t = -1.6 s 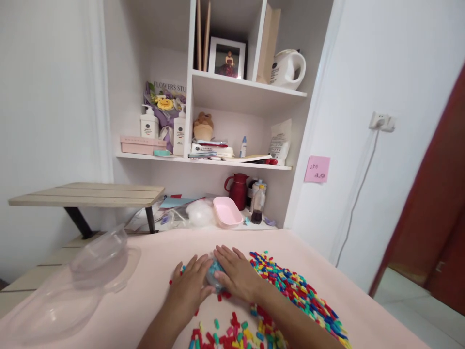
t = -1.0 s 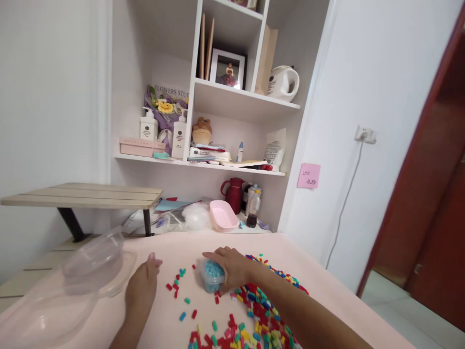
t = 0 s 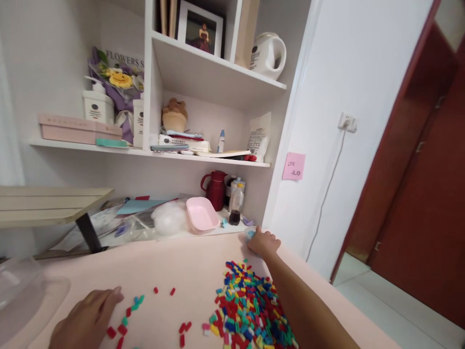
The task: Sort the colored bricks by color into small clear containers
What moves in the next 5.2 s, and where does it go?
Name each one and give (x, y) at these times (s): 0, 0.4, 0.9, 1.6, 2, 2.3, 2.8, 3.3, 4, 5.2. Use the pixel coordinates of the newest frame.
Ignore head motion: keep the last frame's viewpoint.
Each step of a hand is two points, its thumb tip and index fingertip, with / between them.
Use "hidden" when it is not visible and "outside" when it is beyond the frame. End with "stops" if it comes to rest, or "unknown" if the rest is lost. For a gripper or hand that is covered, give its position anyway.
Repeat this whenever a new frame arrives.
pile of mixed colored bricks: (247, 310) (247, 310) (247, 310) (239, 328) (213, 327) (201, 329) (194, 312) (185, 326) outside outside
left hand: (111, 299)/(120, 302) (113, 295)/(119, 298) (117, 292)/(123, 297) (122, 288)/(124, 295) (118, 296)/(128, 287) (114, 289)/(125, 289) (117, 288)/(126, 290) (121, 287)/(128, 291) (121, 291)/(134, 286) (128, 328)/(136, 302)
right hand: (249, 237)/(259, 230) (248, 231)/(257, 225) (240, 229)/(256, 219) (277, 301)/(271, 279) (221, 309)/(219, 281) (235, 286)/(224, 264) (232, 264)/(229, 249) (176, 301)/(167, 289) outside/(112, 331) outside/(275, 342)

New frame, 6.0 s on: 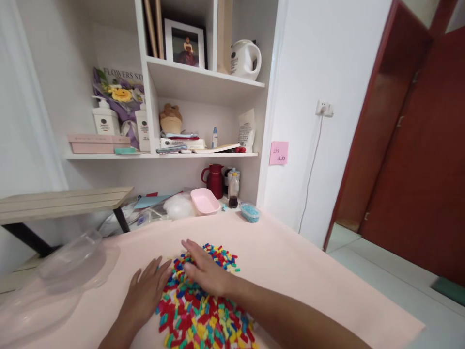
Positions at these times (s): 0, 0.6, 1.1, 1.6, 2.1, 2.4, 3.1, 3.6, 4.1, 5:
pile of mixed colored bricks: (200, 301) (198, 310) (189, 307) (195, 291) (194, 282) (204, 278) (195, 291) (185, 295) (195, 292) (200, 290)
left hand: (167, 274)/(171, 264) (168, 273)/(172, 267) (167, 273)/(172, 266) (162, 270)/(170, 265) (161, 271)/(169, 265) (167, 276)/(171, 263) (164, 270)/(171, 267) (143, 260)/(152, 262) (156, 266)/(164, 260) (164, 269)/(171, 263)
right hand: (185, 268)/(184, 243) outside/(223, 337) (191, 304)/(182, 272) outside (211, 265)/(205, 257) (218, 240)/(216, 232) (182, 273)/(175, 274) (166, 251)/(166, 251) (213, 243)/(207, 244) (213, 238)/(196, 250)

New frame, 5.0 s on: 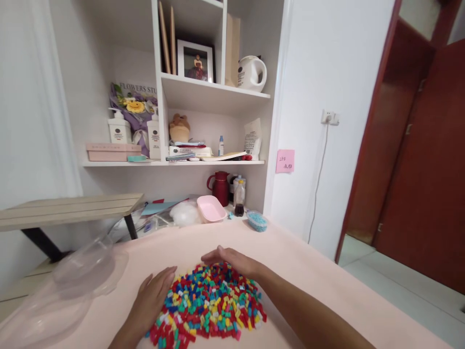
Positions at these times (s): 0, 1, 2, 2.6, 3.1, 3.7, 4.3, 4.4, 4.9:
pile of mixed colored bricks: (209, 302) (204, 308) (212, 310) (209, 308) (222, 306) (213, 306) (223, 307) (217, 309) (213, 309)
left hand: (172, 278)/(178, 272) (175, 281)/(180, 273) (187, 252)/(195, 248) outside/(133, 333) (199, 322)/(191, 280) (202, 254)/(201, 250) (201, 333)/(209, 301) (186, 329)/(190, 294) outside/(166, 307)
right hand: (223, 247)/(205, 259) (222, 246)/(207, 241) (241, 250)/(231, 247) (240, 252)/(229, 257) (239, 250)/(228, 258) (239, 249)/(227, 255) (235, 255)/(226, 253) (235, 252)/(226, 252) outside/(252, 281)

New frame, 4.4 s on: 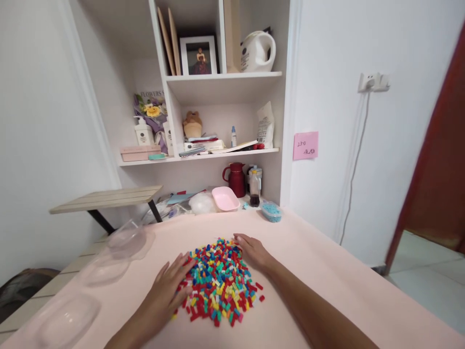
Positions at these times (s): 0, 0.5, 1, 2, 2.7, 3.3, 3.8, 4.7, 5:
pile of mixed colored bricks: (218, 280) (215, 278) (207, 286) (222, 278) (206, 273) (220, 276) (213, 280) (209, 285) (212, 282)
left hand: (190, 289)/(195, 266) (186, 310)/(180, 273) (189, 327)/(186, 278) (208, 292)/(207, 256) (252, 334)/(271, 313) (207, 267)/(213, 254) (191, 266)/(190, 250) (182, 258)/(183, 243) (180, 253)/(181, 242)
right hand: (237, 236)/(232, 237) (271, 337)/(250, 262) (210, 274)/(205, 246) (221, 250)/(223, 258) (252, 225)/(248, 229) (243, 233)/(239, 232) (222, 238)/(222, 231) (190, 256)/(188, 261) (236, 254)/(233, 242)

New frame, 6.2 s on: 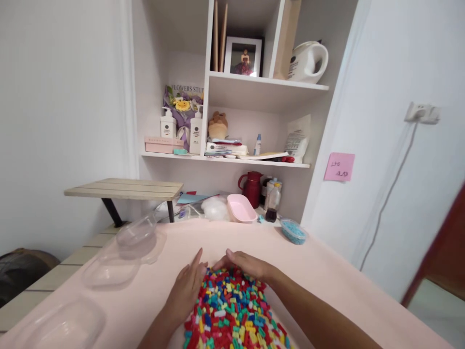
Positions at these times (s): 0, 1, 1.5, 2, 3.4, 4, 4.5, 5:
pile of mixed colored bricks: (231, 312) (234, 327) (231, 318) stops
small clear plastic container: (65, 330) (65, 330) (65, 330) (124, 302) (278, 253) stops
small red brick: hidden hidden hidden hidden (285, 326) (285, 326) (286, 327) (302, 337)
left hand: (205, 269)/(204, 251) (186, 346)/(199, 312) outside/(90, 319) (165, 334)/(175, 318) (166, 279)/(165, 271) stops
right hand: (232, 249)/(214, 268) outside/(286, 311) (322, 286)/(311, 261) (331, 281)/(316, 265) (297, 272)/(288, 260) (297, 285)/(289, 281) (295, 342)/(282, 324) outside/(304, 340)

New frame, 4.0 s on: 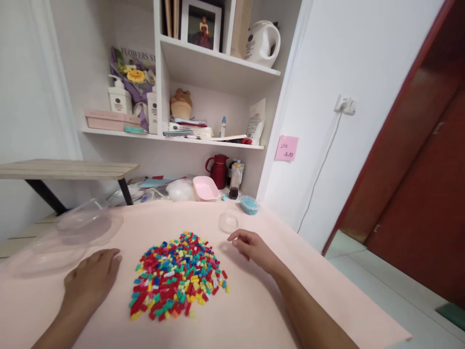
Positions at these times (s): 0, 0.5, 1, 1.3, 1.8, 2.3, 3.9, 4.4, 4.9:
small red brick: (225, 275) (224, 274) (235, 278) (224, 268) (241, 220) (236, 221) stops
small red brick: hidden hidden hidden hidden hidden hidden (220, 256) (224, 259) (233, 221)
right hand: (235, 242)/(231, 241) (228, 283)/(221, 273) (237, 284)/(235, 280) (221, 287)/(221, 281) (242, 223)/(243, 225) (248, 219)/(243, 219) (225, 254)/(220, 259) (227, 261)/(221, 258) (244, 220)/(242, 211)

